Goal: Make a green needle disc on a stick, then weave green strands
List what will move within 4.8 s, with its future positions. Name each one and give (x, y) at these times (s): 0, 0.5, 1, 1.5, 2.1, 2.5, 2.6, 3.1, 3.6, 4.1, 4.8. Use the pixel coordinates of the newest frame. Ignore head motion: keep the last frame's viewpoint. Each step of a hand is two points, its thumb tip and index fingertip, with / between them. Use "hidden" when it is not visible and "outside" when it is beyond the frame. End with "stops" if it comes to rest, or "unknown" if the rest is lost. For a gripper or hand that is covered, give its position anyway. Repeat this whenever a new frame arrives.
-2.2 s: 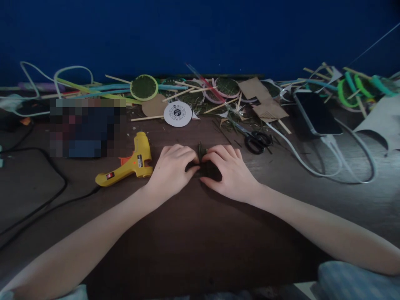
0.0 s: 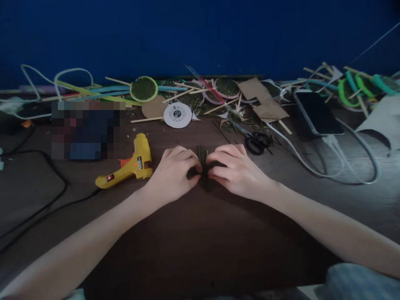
left hand: (198, 174)/(198, 173) (198, 174)/(198, 173) (198, 173)/(198, 174) (201, 173)/(199, 173) (201, 173)/(199, 173) (202, 173)/(199, 173) (201, 173)/(199, 173) (206, 170)/(199, 172) stops
right hand: (210, 173)/(211, 177) (210, 172)/(210, 178) (212, 166)/(215, 171) (207, 176)/(210, 176) (209, 172)/(212, 176) (211, 186)/(213, 189) (211, 189)/(212, 191) (221, 161)/(228, 170) (217, 171)/(225, 175) (216, 174)/(218, 165) (213, 178)/(215, 164)

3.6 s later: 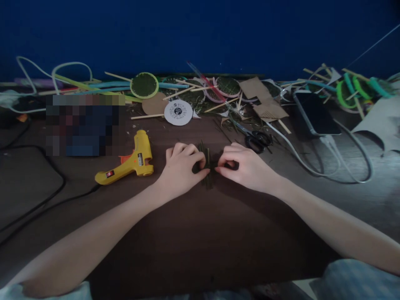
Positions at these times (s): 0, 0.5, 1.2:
right hand: (217, 168)/(225, 172) (216, 171)/(218, 163) (214, 175)/(215, 161)

